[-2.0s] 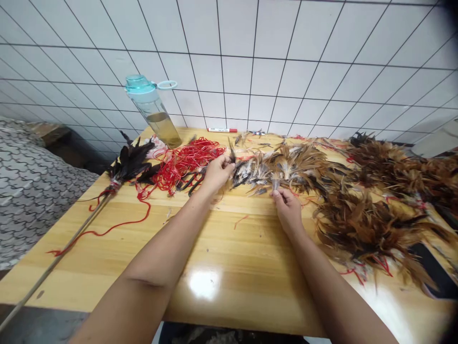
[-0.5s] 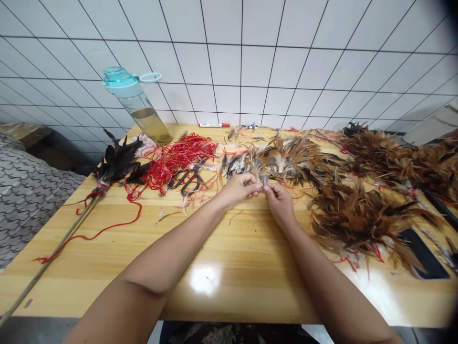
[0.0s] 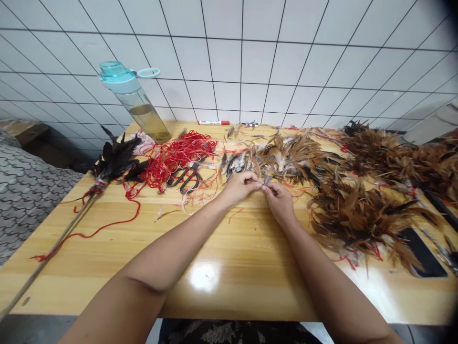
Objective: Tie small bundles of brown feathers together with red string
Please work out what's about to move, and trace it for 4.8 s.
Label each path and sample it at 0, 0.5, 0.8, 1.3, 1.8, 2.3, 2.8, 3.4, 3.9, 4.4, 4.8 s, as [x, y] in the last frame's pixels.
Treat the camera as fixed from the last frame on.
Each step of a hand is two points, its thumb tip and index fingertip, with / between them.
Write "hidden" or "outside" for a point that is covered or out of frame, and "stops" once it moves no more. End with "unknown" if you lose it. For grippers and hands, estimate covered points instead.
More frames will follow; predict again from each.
left hand: [263, 185]/[260, 185] [246, 182]/[247, 183] [244, 182]/[247, 185] [258, 180]/[256, 177] [261, 183]/[255, 183] [266, 186]/[257, 185] [237, 159]/[233, 160] [250, 185]/[248, 184] [251, 183]/[248, 186] [260, 193]/[259, 190] [257, 188]/[258, 191]
right hand: [262, 186]/[262, 191] [268, 183]/[268, 189] [267, 183]/[267, 190] [266, 184]/[266, 190] [261, 187]/[259, 191] [258, 189]/[256, 194] [268, 182]/[267, 188] stops

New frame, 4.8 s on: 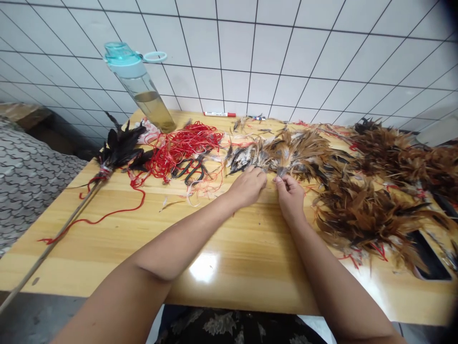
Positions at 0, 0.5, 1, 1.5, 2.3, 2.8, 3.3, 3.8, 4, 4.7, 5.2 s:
small bundle of brown feathers: [281, 171] [273, 176] [272, 179] [275, 176] [270, 177] [277, 174] [280, 174] [275, 175] [275, 176] [273, 177] [283, 172]
left hand: [263, 183]/[263, 186] [267, 180]/[263, 180] [268, 181]/[264, 181] [264, 171]/[264, 171] [269, 179]/[264, 182] [263, 181]/[259, 179] [255, 173]/[260, 173] [266, 178]/[264, 177] [269, 177]/[265, 177] [271, 179]/[267, 177] [253, 168]/[256, 167]
right hand: [277, 178]/[274, 183] [271, 181]/[270, 187] [268, 184]/[266, 188] [270, 182]/[272, 189] [268, 184]/[266, 188] [273, 179]/[272, 186] [275, 179]/[272, 185] [272, 181]/[272, 189] [273, 181]/[271, 189] [269, 182]/[268, 187] [278, 177]/[275, 183]

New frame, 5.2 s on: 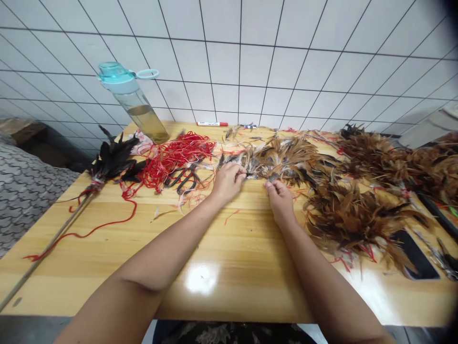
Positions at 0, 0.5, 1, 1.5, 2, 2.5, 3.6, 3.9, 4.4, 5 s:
small bundle of brown feathers: [272, 178] [275, 176] [272, 176] [266, 174] [266, 176] [265, 176] [273, 175] [272, 176] [266, 178] [262, 179]
left hand: [244, 175]/[246, 174] [250, 177]/[251, 178] [254, 176]/[252, 178] [256, 180]/[256, 182] [257, 182]/[256, 184] [260, 184]/[259, 184] [254, 192]/[253, 189] [250, 183]/[251, 186] [259, 179]/[255, 179] [259, 181]/[255, 181]

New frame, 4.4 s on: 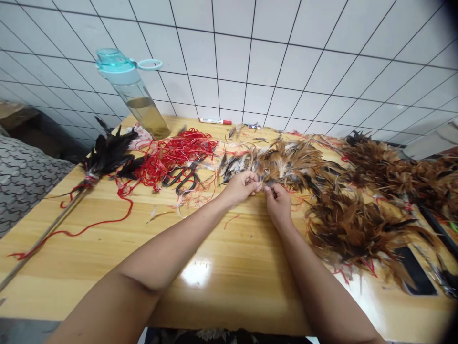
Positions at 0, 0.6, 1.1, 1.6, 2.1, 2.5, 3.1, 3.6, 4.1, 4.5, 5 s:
left hand: [262, 184]/[258, 184] [262, 186]/[257, 186] [264, 189]/[258, 187] [262, 186]/[254, 187] [252, 173]/[252, 170] [246, 179]/[248, 179] [250, 180]/[252, 179] [259, 178]/[257, 173] [263, 180]/[255, 178] [262, 181]/[256, 180] [260, 184]/[258, 179]

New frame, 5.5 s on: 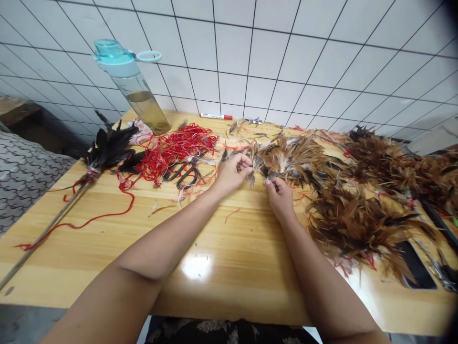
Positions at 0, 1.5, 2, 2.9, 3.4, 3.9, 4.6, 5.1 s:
left hand: [252, 171]/[251, 168] [263, 180]/[257, 181] [264, 183]/[259, 181] [262, 181]/[258, 180] [224, 161]/[222, 162] [250, 169]/[244, 171] [243, 171]/[248, 173] [249, 172]/[247, 169]

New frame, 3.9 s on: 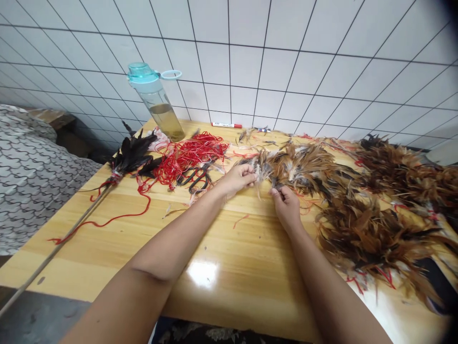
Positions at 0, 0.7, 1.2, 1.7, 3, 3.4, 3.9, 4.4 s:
left hand: [259, 176]/[254, 178] [252, 178]/[257, 180] [258, 179]/[256, 176] [257, 183]/[255, 175] [266, 185]/[266, 182] [269, 188]/[269, 188] [254, 176]/[251, 177] [263, 180]/[260, 183]

